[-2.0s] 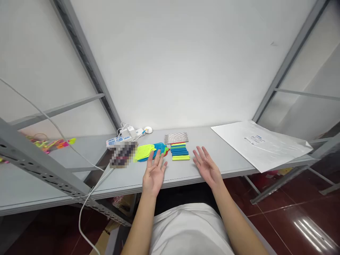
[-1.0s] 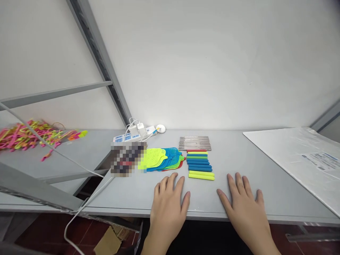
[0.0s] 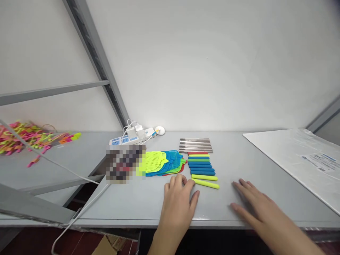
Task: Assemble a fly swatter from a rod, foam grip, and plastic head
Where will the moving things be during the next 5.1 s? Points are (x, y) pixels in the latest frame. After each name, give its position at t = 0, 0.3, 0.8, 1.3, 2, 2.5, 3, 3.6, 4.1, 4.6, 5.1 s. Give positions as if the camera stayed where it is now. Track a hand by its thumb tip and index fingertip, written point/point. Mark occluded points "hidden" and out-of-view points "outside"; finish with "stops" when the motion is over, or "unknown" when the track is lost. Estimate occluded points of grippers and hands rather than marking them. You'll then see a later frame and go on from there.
neon yellow foam grip: (206, 183) (206, 183) (207, 186) (205, 190) (181, 130) (196, 150) (196, 151) (191, 149) (193, 152) (194, 155) (195, 157)
telescopic metal rod: (194, 139) (194, 139) (193, 139) (195, 138) (220, 127) (225, 151) (215, 140) (214, 145) (215, 144) (212, 155) (214, 163)
left hand: (196, 190)/(196, 188) (194, 193)/(196, 180) (198, 197)/(193, 187) (191, 194)/(193, 191) (187, 128)/(190, 134) (195, 150)/(197, 145) (194, 151)/(195, 147) (191, 150)/(193, 147) (193, 152)/(194, 150) (196, 151)/(198, 146) (195, 147)/(201, 151)
right hand: (231, 199)/(232, 179) (194, 135)/(192, 135) (186, 138)/(187, 141) (189, 138)/(189, 139) (216, 115)/(217, 116) (224, 132)/(221, 136) (226, 130)/(220, 136) (221, 132)/(217, 139) (221, 133)/(217, 140) (212, 154)/(205, 153) (210, 160)/(204, 161)

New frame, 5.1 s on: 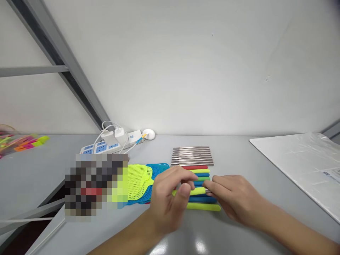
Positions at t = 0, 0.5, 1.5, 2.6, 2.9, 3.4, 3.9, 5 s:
neon yellow foam grip: (192, 191) (202, 179) (236, 188) (241, 205) (248, 193) (224, 200) (218, 195) hidden
telescopic metal rod: (218, 192) (223, 171) (222, 156) (236, 192) (257, 159) (209, 189) (201, 185) (203, 197)
neon yellow plastic swatter head: (133, 182) (133, 182) (135, 185) (195, 202) (206, 173) (171, 162) (160, 156) (163, 169)
left hand: (191, 184)/(201, 184) (202, 183)/(197, 189) (130, 214)/(135, 187) (177, 183)/(177, 163) (179, 221)/(208, 195) (181, 179)/(185, 197) (171, 173)/(176, 179) (178, 187)/(183, 208)
right hand: (214, 190)/(204, 191) (222, 174)/(222, 158) (228, 171)/(223, 171) (225, 197)/(224, 205) (237, 174)/(234, 185) (205, 196)/(217, 207) (208, 194)/(203, 193) (208, 200)/(204, 225)

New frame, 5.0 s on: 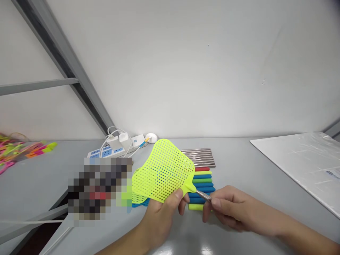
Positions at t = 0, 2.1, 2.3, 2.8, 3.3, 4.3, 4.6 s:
neon yellow foam grip: hidden hidden hidden hidden hidden (262, 184) (272, 189)
telescopic metal rod: (205, 196) (214, 180) (210, 183) (189, 167) (190, 162) (209, 179) (210, 181)
neon yellow plastic swatter head: (166, 171) (173, 164) (170, 171) (123, 149) (129, 144) (141, 174) (144, 173)
left hand: (180, 187)/(186, 207) (207, 176)/(208, 187) (206, 180)/(210, 182) (153, 154)/(159, 159) (157, 154)/(165, 152) (179, 175)/(193, 173) (168, 170)/(186, 170)
right hand: (210, 199)/(207, 224) (217, 187)/(213, 182) (215, 188)/(210, 183) (218, 176)/(221, 179) (223, 169)/(220, 169) (221, 182)/(215, 177) (221, 185)/(217, 183)

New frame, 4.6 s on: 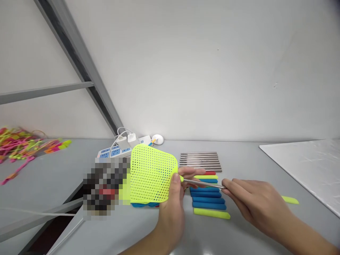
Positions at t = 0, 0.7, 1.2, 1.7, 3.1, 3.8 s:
neon yellow foam grip: (284, 199) (305, 227) outside hidden outside hidden
telescopic metal rod: (217, 186) (219, 199) outside outside outside (201, 195)
neon yellow plastic swatter head: (152, 174) (147, 178) outside outside hidden (70, 162)
left hand: (175, 172)/(193, 173) (188, 183)/(207, 191) outside outside outside (190, 183)/(198, 187)
right hand: (228, 191)/(224, 189) (227, 205)/(224, 205) outside outside outside (339, 236)/(337, 236)

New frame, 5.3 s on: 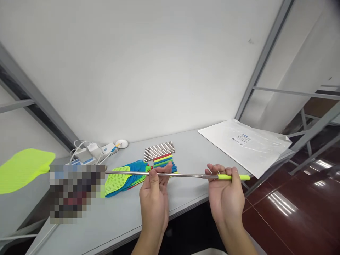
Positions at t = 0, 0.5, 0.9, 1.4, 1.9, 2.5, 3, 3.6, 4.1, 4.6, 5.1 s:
neon yellow foam grip: (234, 177) (244, 176) (259, 178) (223, 178) (198, 182) (181, 201) (164, 194) (190, 189) (201, 158) hidden hidden
telescopic metal rod: (146, 174) (155, 185) (180, 189) (178, 190) (147, 196) (146, 191) (152, 186) (183, 164) (199, 150) hidden hidden
neon yellow plastic swatter head: (22, 169) (8, 204) (57, 212) (102, 210) (66, 220) (80, 168) (125, 164) (174, 136) (192, 139) (185, 141) (185, 141)
left hand: (155, 169)/(165, 170) (168, 176)/(175, 172) (79, 197)/(95, 188) (114, 195)/(134, 189) (91, 198)/(112, 193) (90, 167)/(114, 152) (131, 166)/(151, 154) (163, 165)/(173, 160) (165, 179)/(169, 176) (164, 181)/(169, 179) (167, 186)/(167, 184)
right hand: (232, 167)/(227, 174) (243, 167)/(244, 174) (251, 171)/(255, 175) (218, 168)/(221, 177) (200, 172)/(196, 184) (182, 203)/(187, 212) (166, 191)/(169, 204) (186, 175)/(181, 179) (201, 157)/(201, 153) (181, 146)/(181, 141) (155, 146)/(156, 148)

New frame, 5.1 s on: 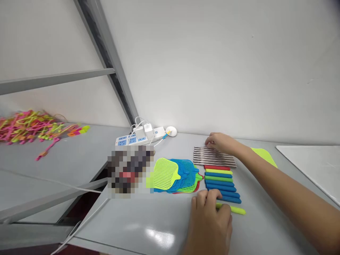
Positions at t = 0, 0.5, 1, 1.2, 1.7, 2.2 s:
neon yellow foam grip: (229, 208) (227, 206) (231, 212) (239, 230) outside outside
telescopic metal rod: (212, 148) (212, 143) (281, 145) outside hidden outside
left hand: (223, 216)/(227, 216) (209, 214)/(214, 204) (210, 216)/(216, 215) (224, 229)/(229, 227) outside outside
right hand: (208, 145)/(206, 146) (209, 143)/(208, 144) (271, 151)/(284, 146) (326, 175)/(327, 180) unknown

